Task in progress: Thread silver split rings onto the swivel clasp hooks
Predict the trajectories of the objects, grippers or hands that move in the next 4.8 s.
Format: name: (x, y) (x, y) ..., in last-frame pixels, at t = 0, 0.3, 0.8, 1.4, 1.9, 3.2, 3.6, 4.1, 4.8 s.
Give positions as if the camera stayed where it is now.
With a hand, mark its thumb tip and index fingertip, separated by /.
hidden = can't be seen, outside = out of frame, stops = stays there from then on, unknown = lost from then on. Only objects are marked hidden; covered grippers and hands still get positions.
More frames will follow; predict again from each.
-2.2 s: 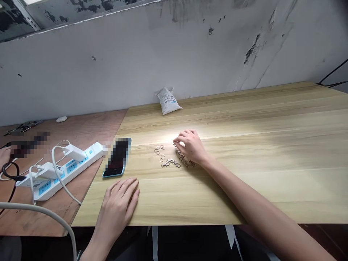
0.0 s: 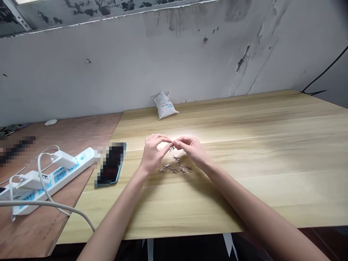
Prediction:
silver split ring: (172, 144) (171, 144) (169, 145) (170, 146) (170, 146) (168, 147) (166, 148) (168, 148) (171, 148)
left hand: (173, 144)/(172, 145) (170, 144)/(170, 145) (168, 146)/(168, 147) (168, 148)/(170, 151) (168, 148)/(169, 149) (166, 148)/(166, 150) (165, 149)/(165, 151) (166, 148)/(165, 151) (167, 149)/(169, 152)
right hand: (173, 142)/(171, 145) (169, 149)/(167, 151) (172, 144)/(171, 150) (170, 150)/(168, 150) (169, 145)/(169, 149) (168, 149)/(167, 150) (172, 149)/(172, 152) (172, 150)/(170, 144) (173, 153)/(175, 155)

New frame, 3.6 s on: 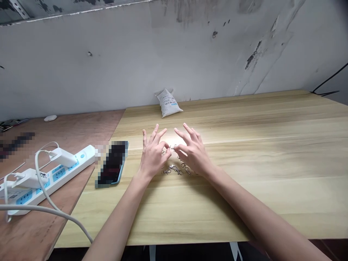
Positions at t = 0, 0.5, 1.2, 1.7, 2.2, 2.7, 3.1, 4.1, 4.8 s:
pile of silver clasp hooks: (178, 170) (178, 170) (178, 170) (178, 170) (178, 170) (178, 170) (178, 170) (170, 173) (191, 166)
left hand: (169, 148)/(169, 151) (170, 148)/(170, 150) (172, 148)/(174, 151) (170, 150)/(169, 152) (168, 152)/(167, 154) (171, 153)/(171, 156) (161, 154)/(161, 157) (167, 154)/(167, 146) (163, 153)/(165, 149)
right hand: (177, 148)/(177, 152) (177, 149)/(174, 143) (178, 153)/(180, 154) (175, 152)/(171, 154) (182, 148)/(181, 150) (175, 153)/(176, 156) (180, 154)/(181, 155) (169, 163)/(170, 149) (196, 152)/(193, 144)

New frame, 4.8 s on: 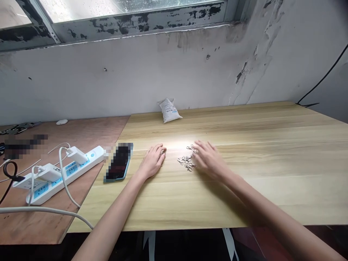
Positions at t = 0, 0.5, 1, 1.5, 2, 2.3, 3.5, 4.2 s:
silver swivel clasp hook: (189, 148) (189, 148) (186, 148) (177, 151) (177, 151) (177, 151) hidden hidden
left hand: (164, 154)/(166, 151) (167, 157)/(169, 155) (180, 152)/(181, 150) (176, 154)/(179, 154) (175, 153)/(177, 155) (173, 152)/(174, 154) (176, 155)/(181, 157) (172, 150)/(174, 152)
right hand: (193, 153)/(191, 146) (198, 145)/(198, 150) (185, 147)/(187, 149) (177, 151)/(178, 154) (179, 150)/(178, 153) (180, 149)/(178, 149) (180, 152)/(185, 161) (178, 154)/(178, 160)

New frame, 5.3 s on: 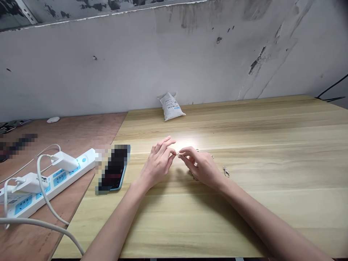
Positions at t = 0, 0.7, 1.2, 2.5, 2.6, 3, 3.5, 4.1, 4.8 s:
silver swivel clasp hook: (178, 154) (181, 158) (182, 160) hidden hidden (182, 164) (181, 158) (180, 156) hidden
silver split ring: hidden hidden (170, 161) hidden hidden hidden hidden (177, 156) hidden
left hand: (173, 155)/(176, 155) (167, 154)/(169, 155) (161, 156)/(164, 157) (174, 156)/(175, 161) (174, 157)/(174, 161) (171, 155)/(174, 156) (173, 154)/(173, 156) (175, 156)/(174, 158) (178, 158)/(178, 158)
right hand: (183, 157)/(180, 154) (180, 163)/(179, 167) (188, 155)/(189, 156) (185, 155)/(186, 157) (185, 154)/(186, 155) (184, 162)/(189, 162) (187, 156)/(187, 160) (186, 155)/(186, 158) (179, 157)/(179, 156)

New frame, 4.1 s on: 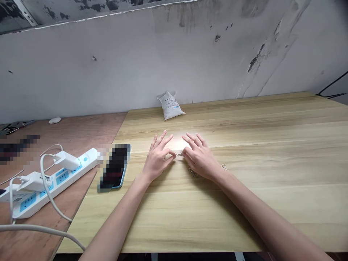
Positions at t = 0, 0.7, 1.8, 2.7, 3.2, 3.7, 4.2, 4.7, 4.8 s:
left hand: (175, 154)/(174, 156) (178, 156)/(178, 157) (175, 153)/(176, 154) (172, 151)/(172, 154) (172, 151)/(171, 155) (173, 151)/(173, 154) (163, 156)/(163, 156) (163, 153)/(164, 156) (164, 153)/(165, 155)
right hand: (186, 153)/(186, 156) (179, 155)/(179, 155) (182, 154)/(177, 154) (183, 152)/(182, 157) (181, 154)/(181, 158) (182, 154)/(181, 157) (200, 147)/(198, 147) (195, 150)/(195, 154) (195, 152)/(195, 155)

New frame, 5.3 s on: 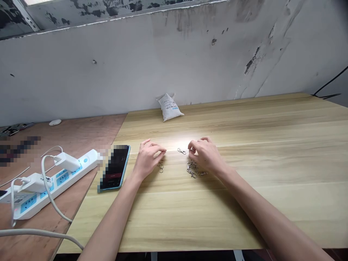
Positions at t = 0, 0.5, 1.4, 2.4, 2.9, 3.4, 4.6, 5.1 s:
silver swivel clasp hook: (189, 151) hidden hidden (176, 159) (177, 159) (177, 161) (176, 152) (175, 153)
left hand: (163, 152)/(166, 153) (167, 153)/(166, 155) (166, 156)/(166, 159) (170, 158)/(169, 160) (170, 155)/(171, 154) stops
right hand: (192, 150)/(190, 151) (185, 150)/(186, 155) (185, 153)/(185, 157) (179, 159)/(179, 160) (181, 157)/(182, 161) (181, 156)/(183, 163) (180, 151)/(178, 152) (179, 152)/(177, 152)

